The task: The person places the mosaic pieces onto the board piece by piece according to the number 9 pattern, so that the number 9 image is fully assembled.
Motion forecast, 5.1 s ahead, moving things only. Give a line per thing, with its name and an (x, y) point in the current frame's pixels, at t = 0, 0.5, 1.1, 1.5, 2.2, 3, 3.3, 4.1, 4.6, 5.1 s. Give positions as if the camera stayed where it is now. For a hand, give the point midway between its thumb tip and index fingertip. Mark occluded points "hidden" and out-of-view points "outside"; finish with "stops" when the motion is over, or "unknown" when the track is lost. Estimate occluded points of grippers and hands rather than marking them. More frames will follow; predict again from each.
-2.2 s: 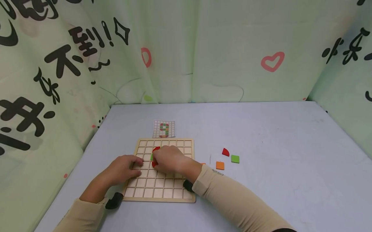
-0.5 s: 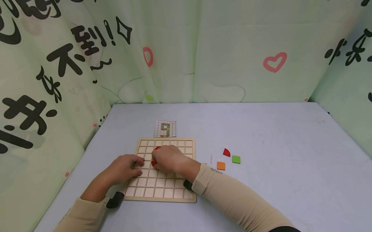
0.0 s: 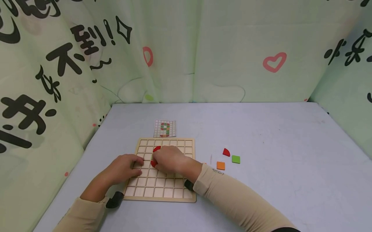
right hand: (166, 164) (166, 164) (169, 159) (177, 155) (192, 155) (205, 159) (207, 163) (210, 163) (211, 163) (208, 162)

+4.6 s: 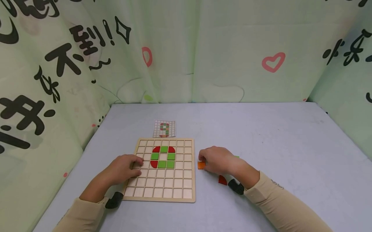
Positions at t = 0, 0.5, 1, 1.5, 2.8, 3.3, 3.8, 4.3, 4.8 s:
orange square tile: (201, 166) (199, 165) (196, 164) (187, 165) (172, 173) stops
right hand: (210, 163) (207, 162) (203, 162) (194, 163) (182, 171) stops

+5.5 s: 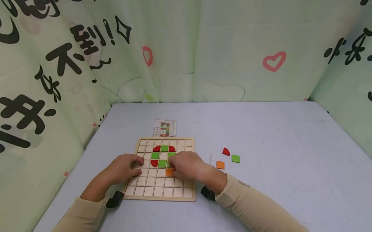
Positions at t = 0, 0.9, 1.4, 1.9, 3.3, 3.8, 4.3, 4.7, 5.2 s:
orange square tile: (220, 165) (220, 165) (220, 165) (220, 165) (220, 164) (211, 162) (198, 166) (189, 171) (181, 174)
right hand: (181, 169) (201, 160) (216, 158) (224, 161) (228, 163) (219, 161) (206, 165) (197, 169) (189, 173)

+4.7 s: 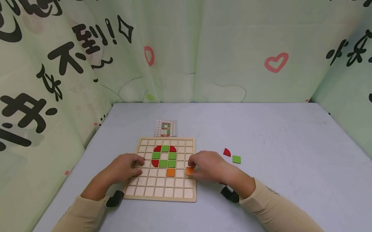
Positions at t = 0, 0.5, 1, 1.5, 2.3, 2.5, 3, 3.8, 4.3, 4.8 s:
orange square tile: (190, 171) (182, 175) (179, 178) (175, 181) (172, 182) stops
right hand: (198, 170) (190, 173) (187, 175) (184, 178) (183, 179) (183, 179) (181, 180) stops

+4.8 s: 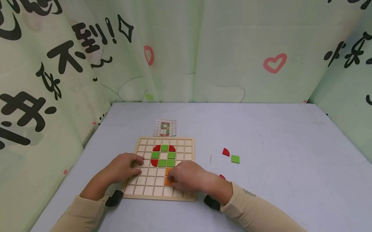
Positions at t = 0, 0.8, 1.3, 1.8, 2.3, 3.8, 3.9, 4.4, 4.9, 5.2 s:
red quarter-circle tile: (222, 177) (222, 177) (222, 177) (222, 177) (222, 177) (211, 170) (211, 170) (209, 170) stops
right hand: (179, 181) (196, 165) (212, 163) (222, 170) (222, 171) (216, 168) (216, 168) (214, 168) stops

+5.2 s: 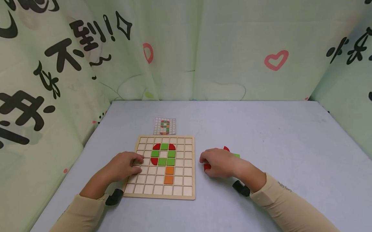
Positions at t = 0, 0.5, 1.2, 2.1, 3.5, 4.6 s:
red quarter-circle tile: (207, 168) (197, 168) (177, 175) (177, 174) (171, 180) (169, 188)
right hand: (212, 165) (202, 166) (189, 169) (184, 173) (179, 177) (177, 186)

